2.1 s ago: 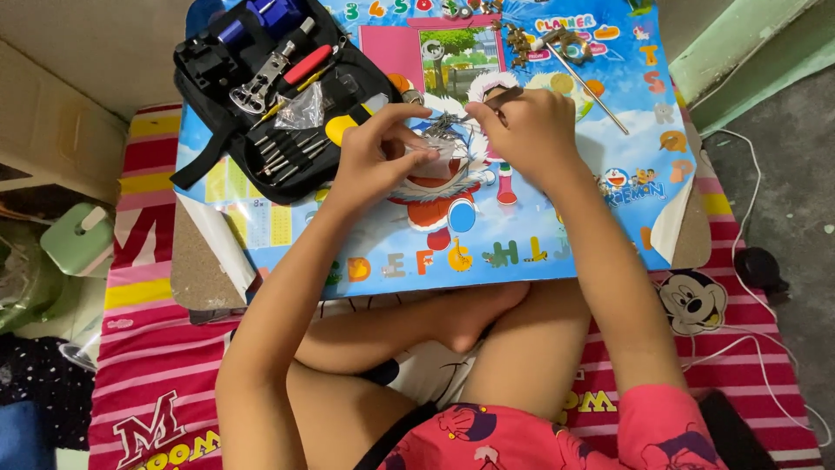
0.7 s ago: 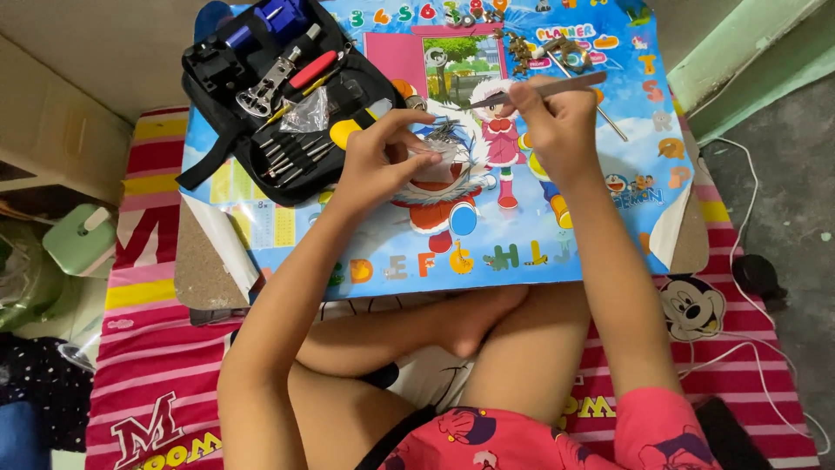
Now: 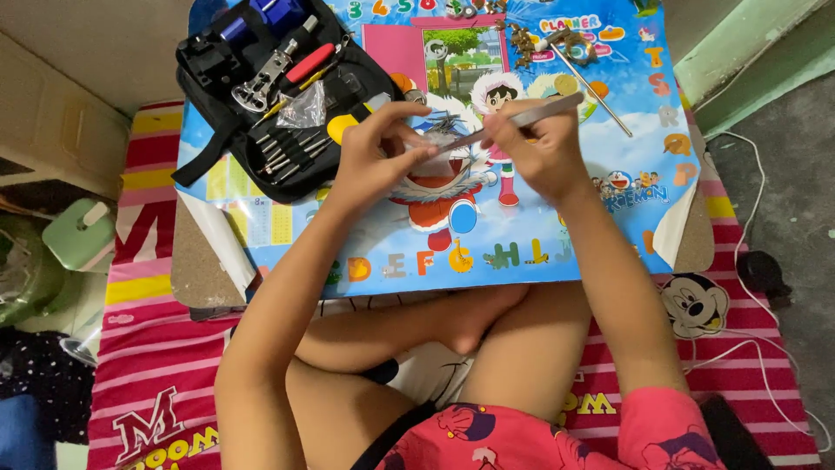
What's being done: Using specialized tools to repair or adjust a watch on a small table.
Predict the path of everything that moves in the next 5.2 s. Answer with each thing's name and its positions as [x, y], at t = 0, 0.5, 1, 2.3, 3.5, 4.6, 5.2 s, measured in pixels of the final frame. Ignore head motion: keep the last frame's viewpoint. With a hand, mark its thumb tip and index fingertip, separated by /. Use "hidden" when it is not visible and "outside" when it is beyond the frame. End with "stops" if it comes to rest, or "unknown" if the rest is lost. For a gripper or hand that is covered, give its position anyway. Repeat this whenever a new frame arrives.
metal tweezers: [511, 124] [414, 198] [405, 206] [505, 121] [510, 105] [510, 107] [511, 117]
small clear plastic bag: [434, 151] [410, 135] [402, 117] [422, 144] [424, 141] [430, 154] [417, 141]
left hand: [436, 151]/[429, 113] [415, 125]/[404, 98] [410, 121]/[398, 95] [430, 138]/[418, 113] [428, 133]/[418, 108] [435, 150]/[426, 122] [418, 134]/[407, 100]
right hand: [482, 113]/[481, 146] [382, 201]/[402, 204] [374, 206]/[406, 213] [483, 118]/[481, 130] [489, 107]/[503, 134] [492, 101]/[483, 126] [493, 104]/[515, 150]

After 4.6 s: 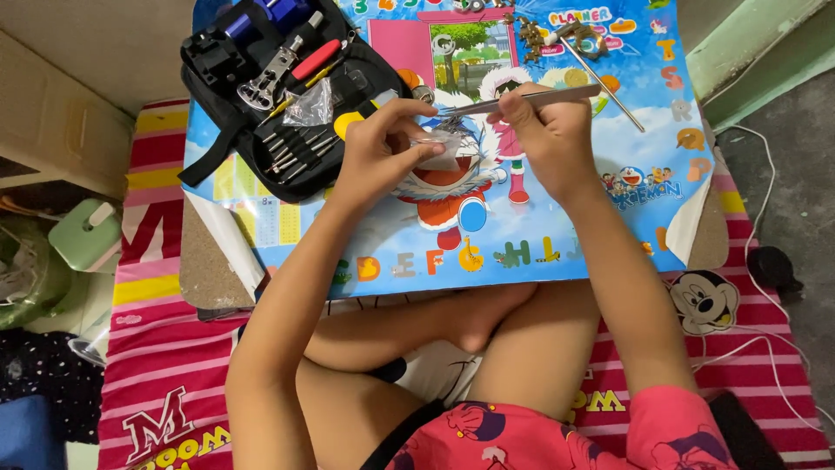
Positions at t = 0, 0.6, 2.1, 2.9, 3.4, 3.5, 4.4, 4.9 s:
metal tweezers: [519, 101] [520, 111] [515, 114] [509, 117] [540, 105] [546, 100] [539, 122] [504, 126]
small clear plastic bag: [437, 149] [424, 137] [441, 154] stops
left hand: [443, 145]/[433, 116] [426, 129]/[414, 95] [444, 150]/[439, 114] stops
right hand: [502, 94]/[491, 120] [502, 98]/[523, 145] [494, 111]/[519, 144] [488, 117]/[516, 145] [530, 90]/[513, 128] [533, 82]/[515, 130] [517, 103]/[529, 150] [491, 118]/[508, 145]

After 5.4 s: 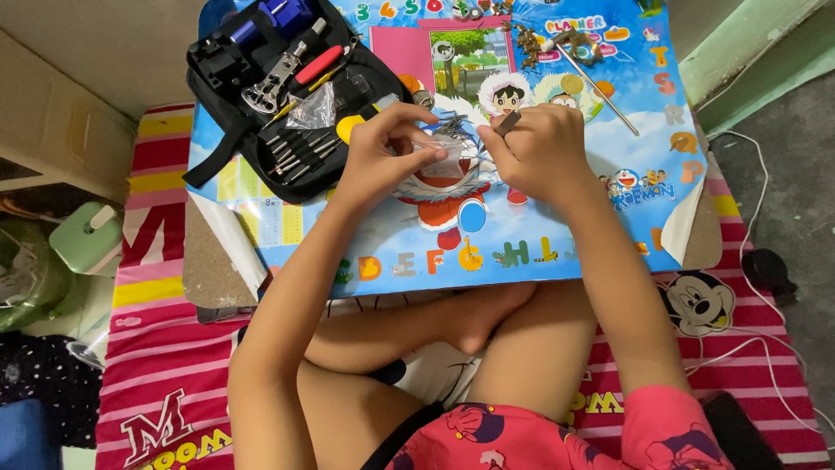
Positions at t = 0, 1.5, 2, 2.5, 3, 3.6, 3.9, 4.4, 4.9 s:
metal tweezers: [500, 131] [516, 153] [532, 155] [518, 157] [508, 130] [502, 133] [500, 135] [505, 130] [504, 129]
left hand: [445, 151]/[438, 121] [449, 162]/[447, 132] [447, 162]/[446, 132] [447, 158]/[445, 129] [449, 162]/[446, 122] [447, 165]/[446, 118] [449, 166]/[446, 119] [446, 159]/[441, 116] [442, 145]/[431, 103]
right hand: [483, 119]/[507, 147] [494, 133]/[519, 171] [517, 136]/[546, 172] [497, 136]/[531, 168] [486, 115]/[513, 146] [483, 129]/[514, 159] [480, 127]/[512, 158] [491, 122]/[526, 163] [484, 127]/[518, 168]

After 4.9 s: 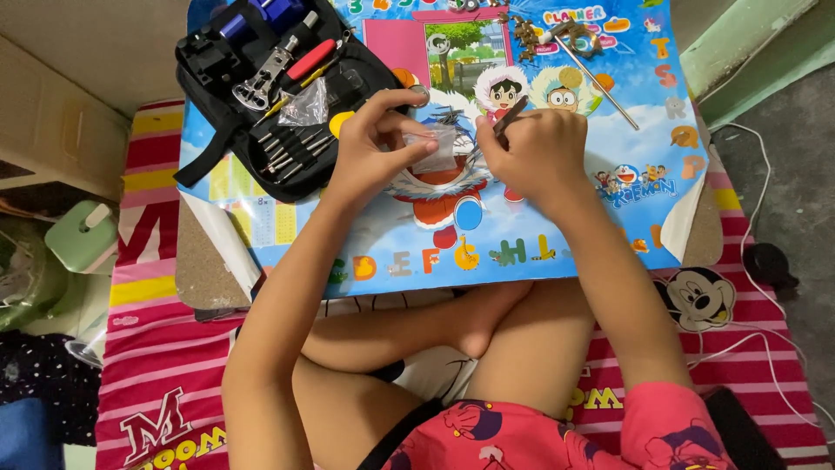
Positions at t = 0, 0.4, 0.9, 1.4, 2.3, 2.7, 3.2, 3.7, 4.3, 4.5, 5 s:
metal tweezers: [501, 125] [490, 137] [483, 138] [486, 135] [527, 132] [516, 144] [516, 128] [499, 149] [493, 156] [491, 159] [532, 133]
left hand: [437, 142]/[425, 99] [436, 143]/[426, 100] [435, 142]/[423, 99] [436, 141]/[424, 99] [444, 158]/[441, 118] [444, 158]/[440, 117] [439, 149]/[436, 114] [441, 155]/[438, 118] stops
right hand: [480, 123]/[515, 164] [468, 133]/[506, 168] [467, 136]/[497, 166] [471, 129]/[499, 161] [520, 109]/[510, 157] [504, 120]/[507, 166] [497, 123]/[537, 164] [471, 151]/[512, 170] [471, 161]/[497, 176] [475, 163]/[485, 177] [498, 137]/[513, 168]

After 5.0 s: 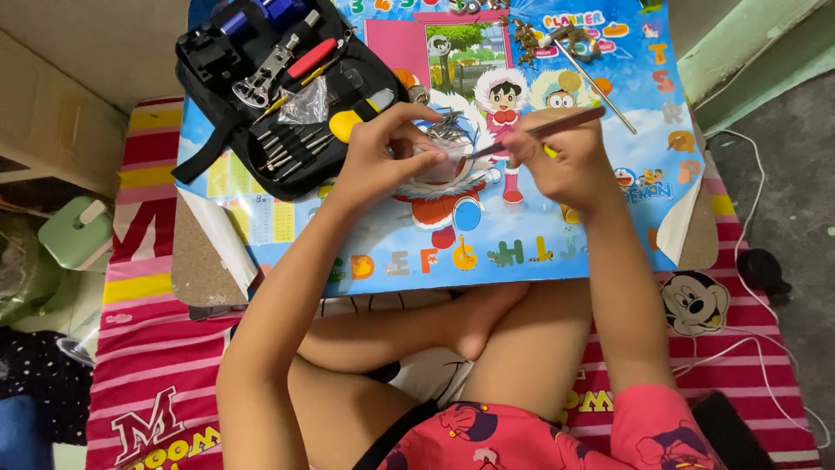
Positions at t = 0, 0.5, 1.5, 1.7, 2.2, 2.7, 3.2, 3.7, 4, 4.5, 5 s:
metal tweezers: [532, 134] [519, 130] [508, 155] [511, 155] [508, 153] [551, 113] [529, 131] [488, 190] [476, 190] [462, 203] [530, 150]
right hand: [499, 138]/[513, 169] [491, 123]/[501, 154] [484, 151]/[522, 172] [489, 151]/[522, 167] [484, 154]/[513, 174] [529, 101]/[529, 139] [503, 121]/[510, 153] [454, 189]/[505, 209] [446, 190]/[499, 210] [436, 203]/[482, 221] [500, 140]/[517, 189]

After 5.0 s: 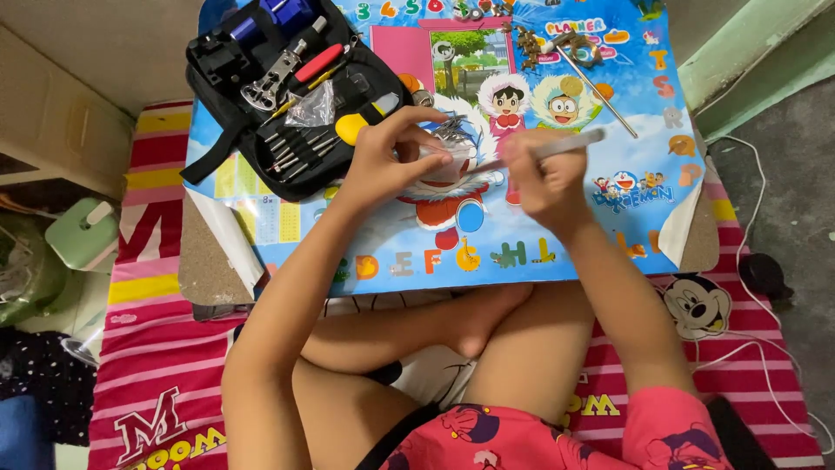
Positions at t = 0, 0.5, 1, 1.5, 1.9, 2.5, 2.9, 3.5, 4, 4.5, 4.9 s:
metal tweezers: [532, 154] [570, 117] [608, 48] [602, 46] [508, 120] [507, 116] [555, 88] [533, 100] [513, 103] [504, 110] [502, 112]
left hand: [447, 159]/[447, 122] [447, 157]/[447, 121] [451, 154]/[448, 123] [447, 148]/[441, 119] [445, 145]/[435, 122] [444, 143]/[433, 121] [444, 149]/[439, 123] [445, 148]/[438, 122] [444, 146]/[437, 122] [442, 140]/[416, 120] [434, 139]/[408, 143]
right hand: [502, 144]/[520, 192] [556, 100]/[544, 165] [594, 28]/[581, 83] [592, 28]/[573, 82] [482, 112]/[510, 138] [485, 115]/[519, 145] [544, 77]/[538, 133] [514, 89]/[540, 133] [496, 100]/[521, 131] [483, 107]/[513, 139] [481, 111]/[514, 141]

